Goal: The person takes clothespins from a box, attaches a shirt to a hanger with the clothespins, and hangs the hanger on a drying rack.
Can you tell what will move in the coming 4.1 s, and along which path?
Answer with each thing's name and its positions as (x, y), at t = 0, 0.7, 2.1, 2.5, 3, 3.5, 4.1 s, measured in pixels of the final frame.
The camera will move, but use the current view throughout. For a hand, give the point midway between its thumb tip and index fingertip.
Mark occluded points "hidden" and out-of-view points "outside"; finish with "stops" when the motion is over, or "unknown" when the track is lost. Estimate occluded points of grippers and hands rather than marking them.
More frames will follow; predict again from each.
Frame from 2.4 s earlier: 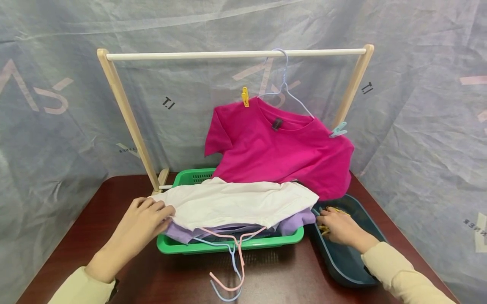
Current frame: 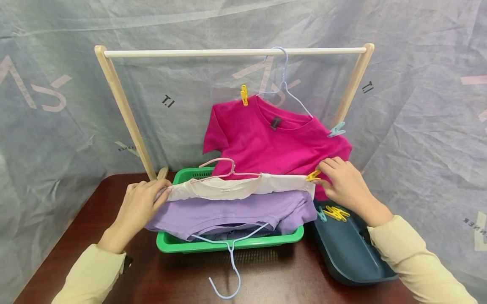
pink hanger: (233, 172) (231, 168) stops
yellow clothespin: (313, 177) (302, 172) (297, 169) stops
right hand: (321, 176) (306, 172) (300, 171) (314, 173) (332, 192) (335, 209) (329, 213)

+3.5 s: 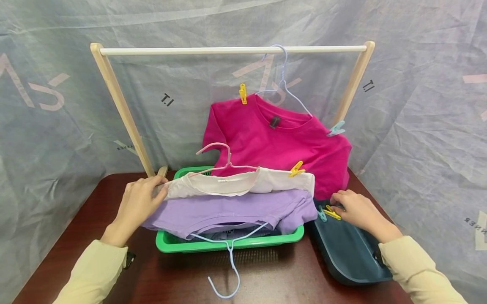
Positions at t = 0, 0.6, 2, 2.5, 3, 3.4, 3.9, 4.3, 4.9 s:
teal clothespin: (321, 214) (321, 214) hidden hidden (325, 218) (329, 210) (328, 197) (317, 193) (289, 195)
right hand: (335, 209) (329, 213) (321, 218) (321, 219) (326, 221) (332, 215) (331, 200) (321, 194) (291, 197)

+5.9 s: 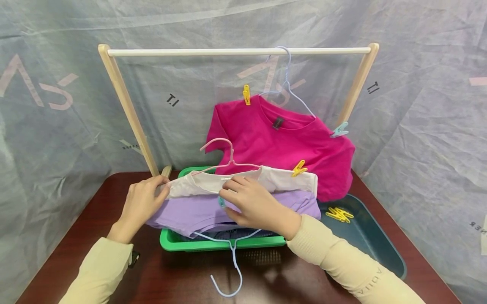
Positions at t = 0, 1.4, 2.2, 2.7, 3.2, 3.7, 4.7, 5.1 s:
white T-shirt: (237, 174) (250, 179) (250, 178) (249, 178) (247, 179) (245, 180) (204, 186) (237, 185)
teal clothespin: (221, 201) hidden hidden hidden hidden hidden (179, 174) (178, 174)
right hand: (223, 203) (181, 173) (177, 173) (174, 176) (176, 177) (180, 173) (214, 179) (247, 170)

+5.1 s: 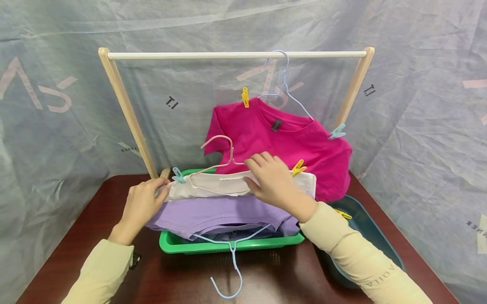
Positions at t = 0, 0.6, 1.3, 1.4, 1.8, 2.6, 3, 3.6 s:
white T-shirt: (236, 186) (240, 185) (239, 185) (239, 185) (239, 185) (239, 185) (239, 182) (239, 175)
pink hanger: (232, 160) (232, 160) (231, 160) (231, 160) (232, 159) (232, 158) (233, 149) (234, 133)
yellow clothespin: (298, 168) (297, 168) (300, 168) (300, 168) (298, 168) (298, 168) (299, 165) (302, 152)
teal clothespin: (178, 176) (179, 175) (179, 175) (179, 175) (178, 175) (179, 174) (179, 168) (179, 152)
left hand: (169, 185) (169, 184) (169, 184) (169, 184) (169, 184) (164, 185) (164, 181) (163, 167)
right hand: (246, 171) (293, 165) (304, 174) (304, 174) (301, 174) (306, 176) (307, 173) (313, 161)

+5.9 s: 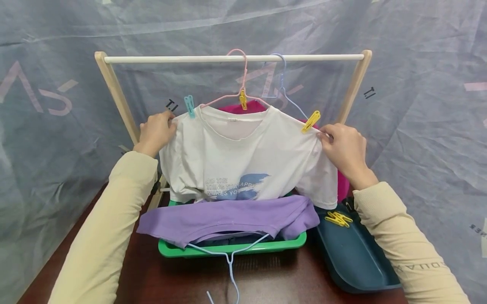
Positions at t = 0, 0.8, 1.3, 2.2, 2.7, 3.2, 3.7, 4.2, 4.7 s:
teal clothespin: (189, 106) (199, 103) stops
light blue hanger: (230, 258) (230, 258) (230, 258) (230, 258) (230, 258) (230, 258) (227, 253) (228, 243) (228, 224)
left hand: (175, 119) (178, 125) (175, 142) (172, 184) (168, 215) (164, 230) (164, 230) (163, 224) (162, 217)
right hand: (323, 131) (318, 137) (328, 145) (344, 188) (341, 205) (339, 216) (336, 220) stops

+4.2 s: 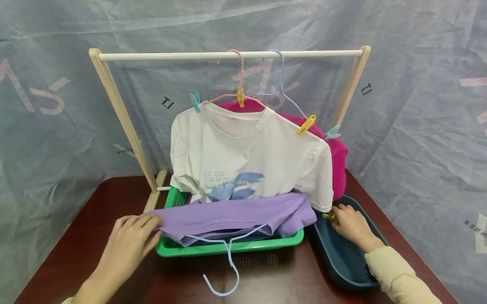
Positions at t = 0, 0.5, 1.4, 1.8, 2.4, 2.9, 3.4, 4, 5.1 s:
light blue hanger: (228, 245) (228, 225) (223, 191) (223, 189) (223, 187) (222, 183) (222, 182) stops
yellow clothespin: (331, 217) (331, 217) (331, 221) (331, 221) (336, 220) (340, 212) (342, 205) (334, 197) (296, 192)
left hand: (160, 228) (159, 221) (161, 210) (161, 209) (162, 209) (162, 205) stops
right hand: (333, 220) (332, 220) (331, 223) (330, 223) (335, 223) (342, 216) (346, 206) (338, 198) (299, 191)

